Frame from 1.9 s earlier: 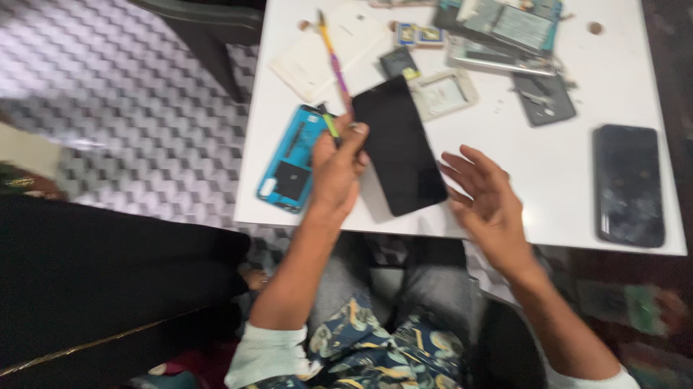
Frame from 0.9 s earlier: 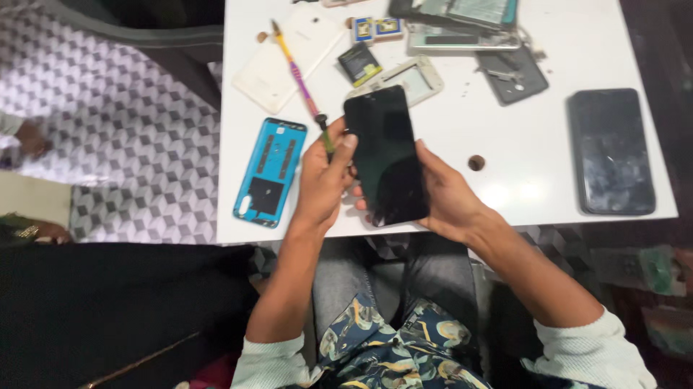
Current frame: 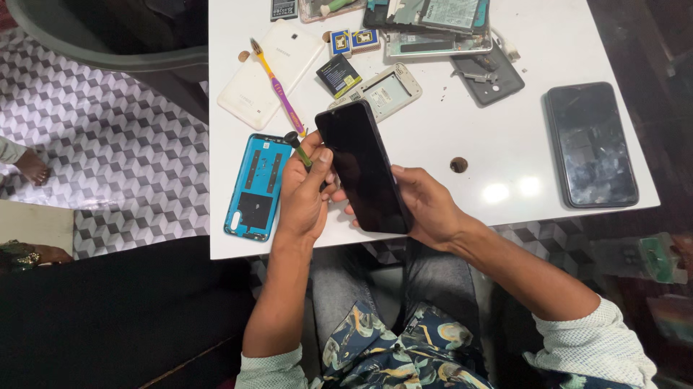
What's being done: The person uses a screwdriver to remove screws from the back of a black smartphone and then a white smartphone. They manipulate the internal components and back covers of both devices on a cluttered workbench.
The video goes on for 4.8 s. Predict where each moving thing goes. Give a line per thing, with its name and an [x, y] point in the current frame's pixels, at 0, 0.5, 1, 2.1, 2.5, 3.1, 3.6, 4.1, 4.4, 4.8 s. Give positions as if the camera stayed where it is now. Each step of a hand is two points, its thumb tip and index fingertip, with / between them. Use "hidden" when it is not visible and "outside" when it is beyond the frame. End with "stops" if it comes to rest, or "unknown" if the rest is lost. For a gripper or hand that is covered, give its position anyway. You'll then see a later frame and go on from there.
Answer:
black smartphone with cracked display: [363, 168] [366, 163] [386, 131] [375, 140] [371, 141] [368, 142] [366, 142] [366, 147] [363, 150] [345, 152]
green and black screwdriver: [304, 158] [309, 160] [292, 171] [294, 172] [293, 173] [293, 174] [304, 173] [354, 216] [348, 216] [343, 244]
left hand: [329, 150]/[337, 129] [334, 151]/[340, 129] [285, 146]/[305, 142] [286, 148]/[306, 148] [285, 148]/[305, 150] [283, 147]/[305, 150] [317, 159]/[336, 155] [378, 192]/[382, 164] [370, 190]/[374, 169] [349, 207]/[345, 202]
right hand: [395, 166]/[349, 175] [400, 150]/[347, 174] [443, 121]/[371, 132] [435, 127]/[365, 138] [433, 127]/[363, 138] [431, 128]/[363, 138] [430, 126]/[361, 136] [433, 132]/[372, 133] [433, 130]/[373, 130] [428, 117]/[361, 130]

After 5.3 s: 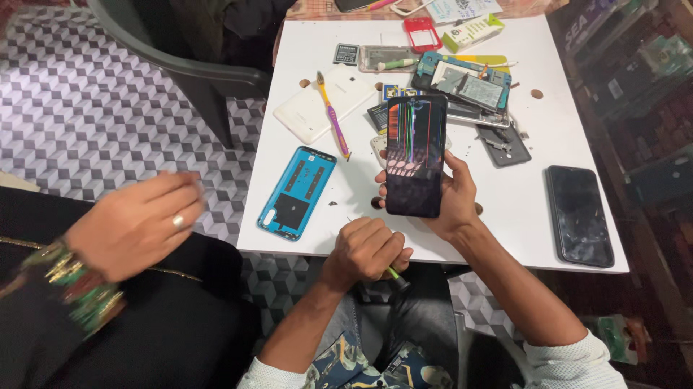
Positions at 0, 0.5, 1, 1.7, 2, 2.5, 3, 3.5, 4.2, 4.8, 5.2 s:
black smartphone with cracked display: [416, 156] [382, 143] [307, 140] outside outside outside outside outside hidden hidden hidden
blue phone back cover: [297, 193] [297, 193] [297, 193] [297, 193] [301, 174] [303, 174] [283, 178] [271, 165] [109, 93] hidden hidden
green and black screwdriver: [391, 271] [388, 270] [392, 268] [380, 265] [273, 205] [277, 201] [259, 206] [249, 199] [299, 308] [337, 300] [343, 300]
left hand: [410, 241]/[392, 242] [408, 240]/[389, 241] [409, 238]/[389, 244] [390, 235]/[381, 231] [308, 197]/[268, 182] [311, 211]/[266, 191] [295, 209]/[249, 197] [285, 201]/[243, 202] [315, 283]/[321, 276] [351, 291]/[356, 289] [358, 292]/[359, 285]
right hand: [447, 150]/[388, 152] [415, 135]/[374, 144] [334, 166]/[364, 97] [340, 102]/[355, 66] [373, 140]/[372, 136] [385, 139]/[385, 132] [385, 144]/[386, 137] [389, 140]/[391, 132] [433, 137]/[441, 108] [404, 176]/[412, 125] [405, 176]/[428, 132]

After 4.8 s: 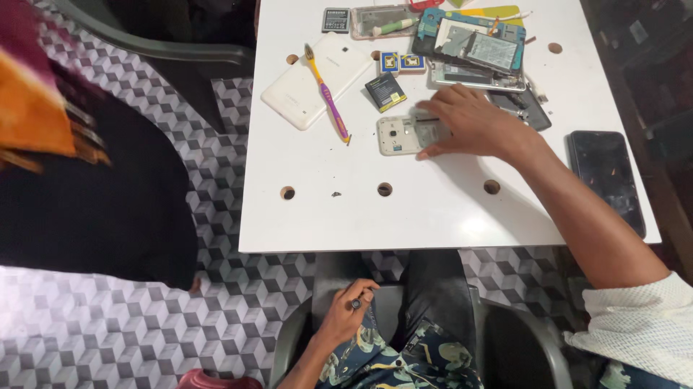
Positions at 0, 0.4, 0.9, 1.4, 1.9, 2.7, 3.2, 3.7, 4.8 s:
green and black screwdriver: [356, 303] [364, 303] [369, 309] [364, 319] [360, 81] [381, 141] [373, 124] [382, 131] [379, 149]
white smartphone with open back: [420, 134] [415, 132] [433, 116] [461, 154] [483, 177] [470, 170] [455, 173] [450, 158] [424, 162]
left hand: [372, 292]/[375, 288] [381, 293]/[380, 285] [387, 308]/[381, 305] [384, 322]/[383, 305] [388, 67]/[381, 90] [401, 142]/[404, 131] [394, 127]/[401, 117] [405, 131]/[408, 121] [399, 158]/[401, 154]
right hand: [421, 164]/[423, 106] [421, 164]/[442, 114] [428, 146]/[464, 99] [436, 142]/[443, 130] [447, 163]/[458, 136] [452, 182]/[456, 136] [438, 201]/[426, 146] [440, 205]/[437, 147] [430, 199]/[418, 156]

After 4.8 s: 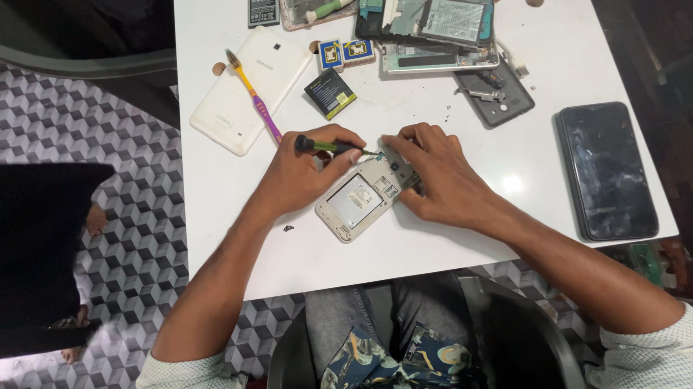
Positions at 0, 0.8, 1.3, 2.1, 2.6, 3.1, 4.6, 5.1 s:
green and black screwdriver: [330, 147] [307, 132] [308, 132] [305, 132] [299, 127] [297, 123] [310, 130] [327, 120]
white smartphone with open back: [365, 193] [362, 191] [387, 185] [404, 203] [395, 208] [382, 195] [422, 190] [423, 192]
left hand: [357, 156]/[361, 147] [335, 130]/[337, 126] [338, 131]/[342, 126] [335, 132]/[339, 127] [330, 125]/[334, 122] [325, 122]/[327, 120] [342, 132]/[344, 133] [348, 137]/[294, 75]
right hand: [407, 194]/[388, 139] [368, 232]/[385, 141] [400, 204]/[391, 135] [419, 197]/[380, 151] [390, 201]/[381, 156] [381, 192]/[405, 142] [427, 230]/[440, 165] [426, 231]/[435, 167]

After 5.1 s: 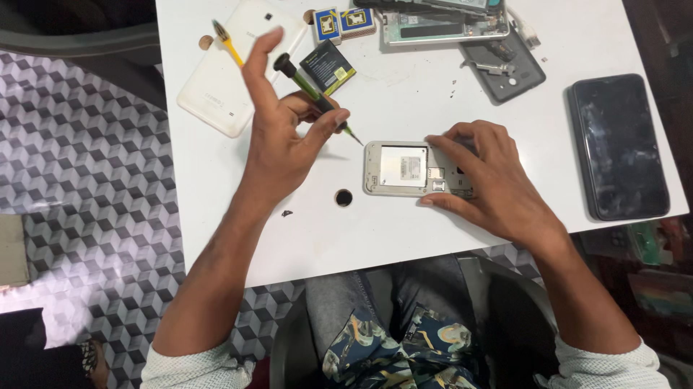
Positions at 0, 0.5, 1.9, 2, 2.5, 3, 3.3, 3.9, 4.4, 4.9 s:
green and black screwdriver: [317, 97] [330, 103] [353, 115] [354, 116] [361, 116] [361, 109] [353, 108] [348, 112] [360, 116] [355, 116]
left hand: [340, 115]/[280, 48] [346, 122]/[311, 80] [363, 132]/[339, 97] [363, 132]/[339, 97] [367, 138]/[348, 95] [361, 135]/[347, 93] [366, 132]/[336, 84] [365, 126]/[332, 80] [371, 142]/[346, 102] [376, 134]/[345, 90]

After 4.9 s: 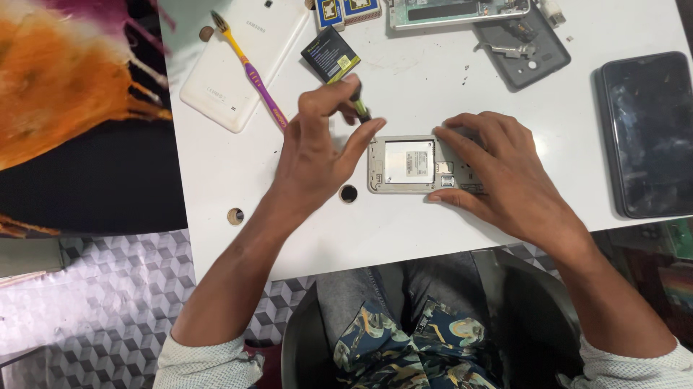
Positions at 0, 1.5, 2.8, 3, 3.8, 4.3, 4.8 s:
left hand: [383, 126]/[349, 80] [370, 131]/[354, 90] [375, 125]/[334, 83] [374, 125]/[334, 84] [376, 122]/[334, 79] [373, 128]/[352, 89] [376, 124]/[332, 95]

